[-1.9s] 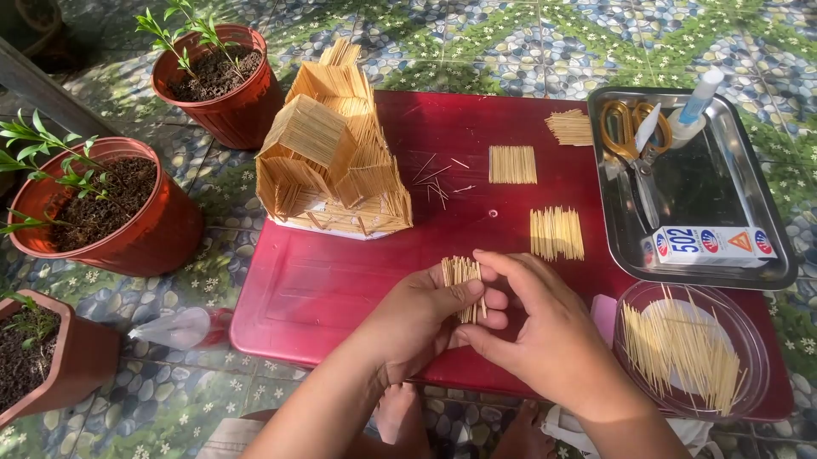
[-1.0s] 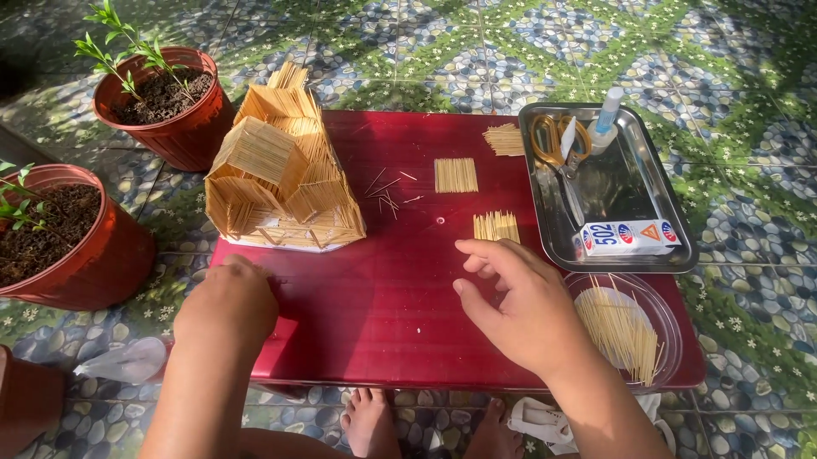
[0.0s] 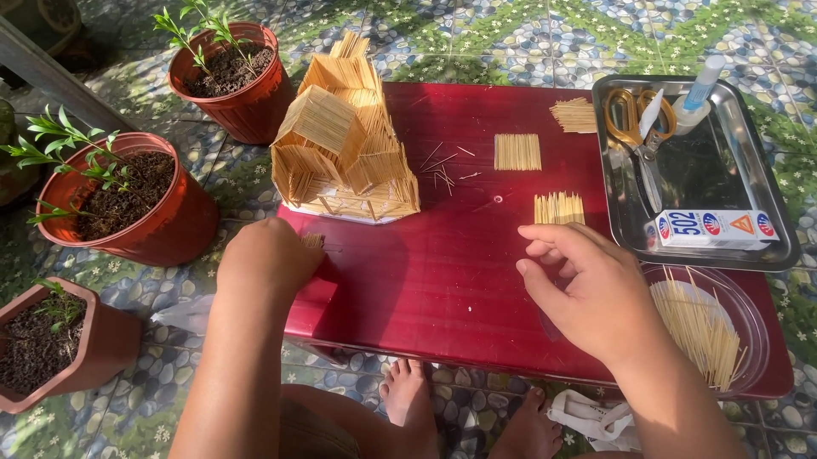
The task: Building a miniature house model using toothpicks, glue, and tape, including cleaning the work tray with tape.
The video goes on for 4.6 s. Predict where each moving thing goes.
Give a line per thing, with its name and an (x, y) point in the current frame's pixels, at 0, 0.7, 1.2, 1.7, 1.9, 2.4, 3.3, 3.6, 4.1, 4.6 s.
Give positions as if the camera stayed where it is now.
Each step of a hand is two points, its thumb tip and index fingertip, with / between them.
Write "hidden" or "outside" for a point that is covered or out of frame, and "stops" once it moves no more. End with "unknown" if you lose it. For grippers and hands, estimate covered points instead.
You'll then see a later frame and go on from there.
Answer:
bundle of short toothpicks: (311, 244) (315, 243) (309, 250) (302, 258) stops
steel tray: (692, 171) (692, 171) (692, 171) (692, 171) (692, 171) (686, 178) (693, 169) (697, 158) (582, 242) (496, 323)
yellow-handled scissors: (640, 148) (640, 148) (640, 148) (640, 148) (640, 148) (640, 148) (653, 144) (654, 126) (526, 221) (445, 320)
blue glue tube with white cap: (701, 87) (701, 87) (701, 87) (701, 87) (701, 87) (701, 87) (716, 80) (735, 48) (586, 102) (454, 190)
clear tape roll: (688, 115) (688, 115) (688, 115) (688, 115) (688, 115) (688, 115) (704, 109) (712, 85) (552, 146) (439, 231)
502 glue box: (714, 227) (714, 227) (714, 227) (714, 227) (714, 227) (714, 227) (720, 223) (737, 221) (676, 317) (625, 363)
small white super glue bottle: (650, 116) (650, 116) (650, 116) (650, 116) (650, 116) (650, 116) (660, 111) (669, 83) (539, 179) (440, 287)
left hand: (309, 259)/(297, 272) (316, 260)/(295, 258) (310, 254)/(292, 255) (371, 244)/(338, 234) (489, 277)/(465, 282) (490, 295)/(476, 290) (488, 293)/(475, 289) (486, 268)/(479, 273) (439, 218)/(470, 228) (363, 327)/(398, 339)
right hand: (528, 272)/(524, 233) (528, 274)/(526, 236) (525, 276)/(521, 239) (536, 268)/(533, 233) (640, 231)/(648, 193) (789, 236)/(779, 243) (787, 227)/(770, 231) (804, 221)/(784, 223) (718, 257)/(694, 250) (635, 272)/(617, 288)

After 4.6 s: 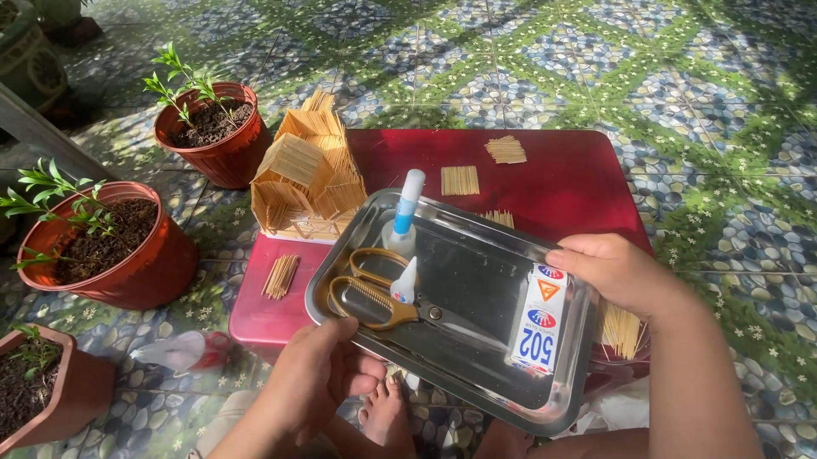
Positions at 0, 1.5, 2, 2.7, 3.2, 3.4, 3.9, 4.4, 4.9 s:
steel tray: (453, 310) (376, 336) (381, 335) (406, 330) (437, 310) stops
yellow-handled scissors: (411, 310) (349, 356) (354, 355) (380, 348) (409, 331) (416, 330) stops
blue glue tube with white cap: (407, 204) (328, 282) (337, 282) (359, 277) (389, 259) stops
clear tape roll: (400, 237) (328, 293) (334, 293) (355, 292) (383, 276) stops
502 glue box: (541, 319) (462, 332) (468, 333) (484, 321) (511, 301) stops
small white super glue bottle: (405, 283) (335, 339) (343, 338) (367, 330) (398, 315) stops
clear plastic protractor: hidden hidden hidden (572, 228) (653, 276) (643, 291) (607, 283) (576, 270) (623, 291)
left hand: (344, 324)/(374, 333) (279, 389)/(306, 381) (288, 388)/(313, 378) (321, 381)/(349, 377) (356, 365)/(385, 370) (362, 362)/(392, 372) (365, 363)/(392, 367) (373, 364)/(408, 391) (386, 369)/(412, 387)
right hand: (559, 260)/(549, 276) (521, 290)/(503, 255) (503, 270)/(506, 255) (590, 218)/(592, 221) (660, 248)/(636, 248) (636, 263)/(634, 262) (584, 245)/(582, 243) (561, 244)/(563, 241) (598, 262)/(597, 262)

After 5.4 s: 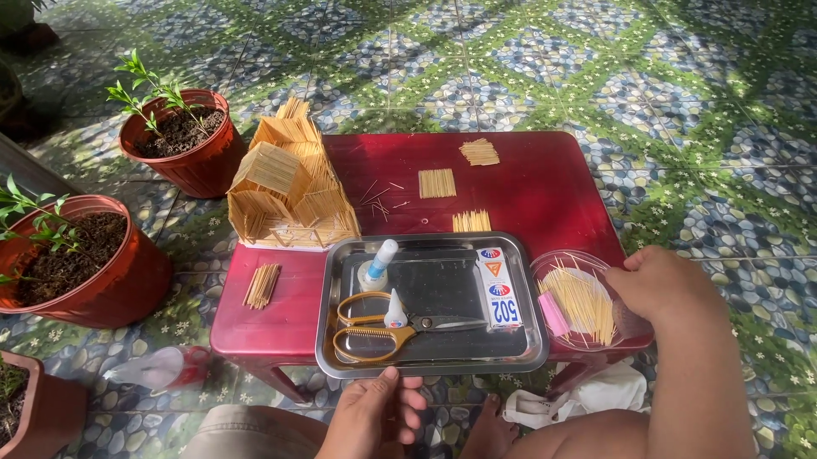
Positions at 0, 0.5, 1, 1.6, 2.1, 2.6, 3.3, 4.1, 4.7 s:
yellow-handled scissors: (410, 326) (411, 323) (412, 307) stops
blue glue tube with white cap: (382, 259) (383, 254) (385, 252) (389, 247) (375, 265) (367, 262) (514, 183) (574, 214) (586, 215)
clear tape roll: (373, 277) (376, 272) (378, 271) (368, 263) hidden hidden hidden (573, 231) (580, 231)
502 glue box: (498, 288) (498, 286) (497, 288) (497, 288) (497, 288) (497, 288) (497, 288) (497, 288) (498, 264)
clear plastic protractor: (628, 316) (631, 314) (615, 289) (511, 334) (498, 331) (534, 298) (606, 263) (604, 262) (598, 262)
left hand: (388, 367)/(416, 384) (386, 357)/(413, 378) (427, 403)/(432, 423) (385, 269)/(379, 229) (383, 278)/(390, 258) (377, 280)/(383, 260) (519, 217)/(521, 200) (569, 237)/(561, 206) (496, 300)/(459, 269)
right hand: (616, 283)/(630, 279) (630, 282)/(630, 286) (625, 226)/(618, 228) (491, 257)/(487, 261) (471, 263)/(467, 264) (532, 226)/(522, 227) (650, 204)/(640, 194) (644, 206)/(633, 196) (636, 209)/(624, 197)

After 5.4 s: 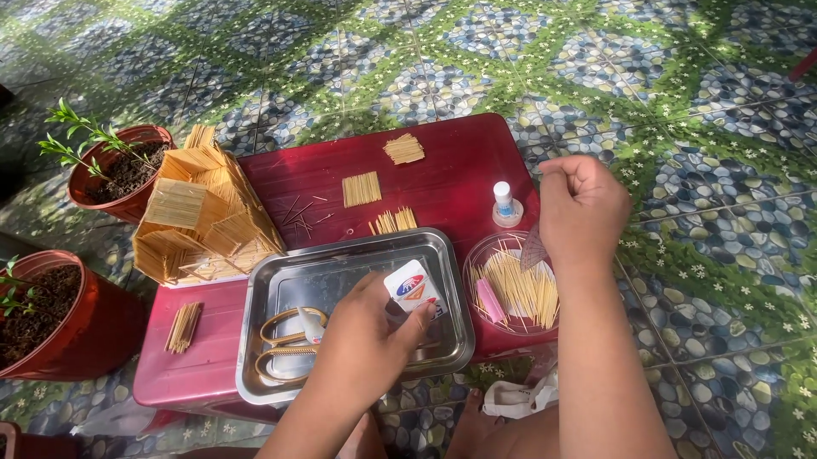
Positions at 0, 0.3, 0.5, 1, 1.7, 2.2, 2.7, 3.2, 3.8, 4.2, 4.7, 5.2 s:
yellow-handled scissors: (299, 344) (299, 344) (299, 344) (299, 344) (299, 344) (299, 344) (299, 344) (299, 344) (299, 344) (299, 344) (299, 344) (342, 336)
502 glue box: (414, 289) (375, 300) (366, 298) (385, 291) (390, 290) (386, 292) (376, 275) (478, 206) stops
small white super glue bottle: (311, 326) (313, 325) (314, 324) (315, 323) (358, 284) (370, 287) hidden hidden hidden hidden hidden hidden
clear plastic protractor: (534, 249) (502, 329) (473, 342) (472, 331) (466, 333) (465, 334) (484, 329) (584, 244) hidden hidden hidden (486, 298)
left hand: (424, 315)/(420, 296) (389, 327)/(373, 300) (374, 336)/(351, 327) (314, 339)/(317, 315) (361, 294)/(348, 276) (379, 292)/(370, 273) (388, 291)/(369, 264) (479, 217)/(463, 202) (485, 229)/(465, 213) (482, 229)/(465, 209) (478, 235)/(457, 195) (358, 359)/(359, 320)
right hand: (555, 175)/(544, 169) (415, 303)/(396, 277) (391, 325)/(388, 314) (403, 303)/(397, 286) (409, 305)/(398, 299) (406, 307)/(408, 302) (407, 290)/(403, 275) (611, 169)/(601, 152) (595, 170)/(581, 153) (586, 171)/(574, 154) (585, 171)/(573, 155) (468, 200)/(449, 196)

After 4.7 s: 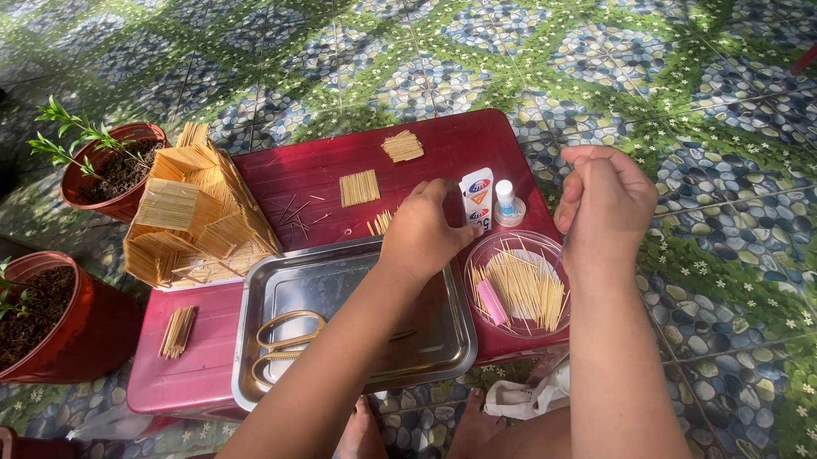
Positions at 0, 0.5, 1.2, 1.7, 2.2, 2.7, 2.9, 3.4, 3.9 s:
yellow-handled scissors: (294, 343) (346, 339) (294, 308) (317, 291) (356, 225) (468, 143) (470, 161) (459, 156) (459, 156)
clear plastic protractor: hidden (492, 298) (459, 323) (468, 361) (432, 340) (452, 317) (460, 307) (482, 281) (463, 321)
left hand: (474, 233)/(452, 192) (352, 362)/(353, 322) (299, 292)/(313, 286) (280, 251)/(316, 241) (360, 187)/(362, 176) (484, 128)/(472, 124) (481, 144)/(472, 140) (398, 143)/(412, 131) (268, 328)/(248, 338)
right hand: (582, 167)/(570, 150) (461, 199)/(441, 194) (400, 245)/(384, 246) (358, 307)/(357, 328) (384, 246)/(363, 242) (582, 186)/(564, 170) (578, 187)/(561, 168) (498, 189)/(476, 176) (407, 251)/(417, 254)

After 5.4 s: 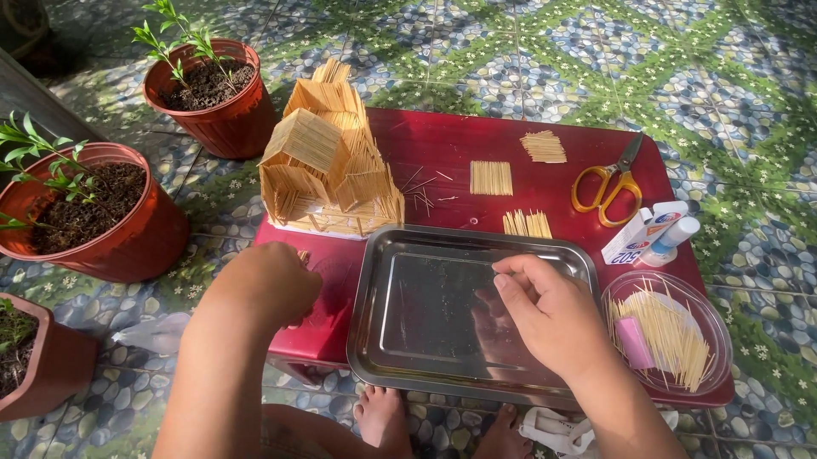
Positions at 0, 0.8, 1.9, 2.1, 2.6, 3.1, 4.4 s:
blue glue tube with white cap: (674, 237) (674, 237) (674, 237) (674, 237) (674, 237) (674, 237) (719, 211)
left hand: (307, 286)/(295, 307) (305, 278)/(263, 272) (314, 286)/(265, 271) (315, 283)/(265, 269) (366, 268)/(346, 267) (453, 276)/(448, 271) (457, 275)/(448, 276)
right hand: (502, 280)/(496, 273) (504, 284)/(496, 273) (500, 291)/(492, 281) (500, 292)/(491, 283) (503, 296)/(490, 282) (506, 296)/(493, 288) (698, 223)/(711, 225)

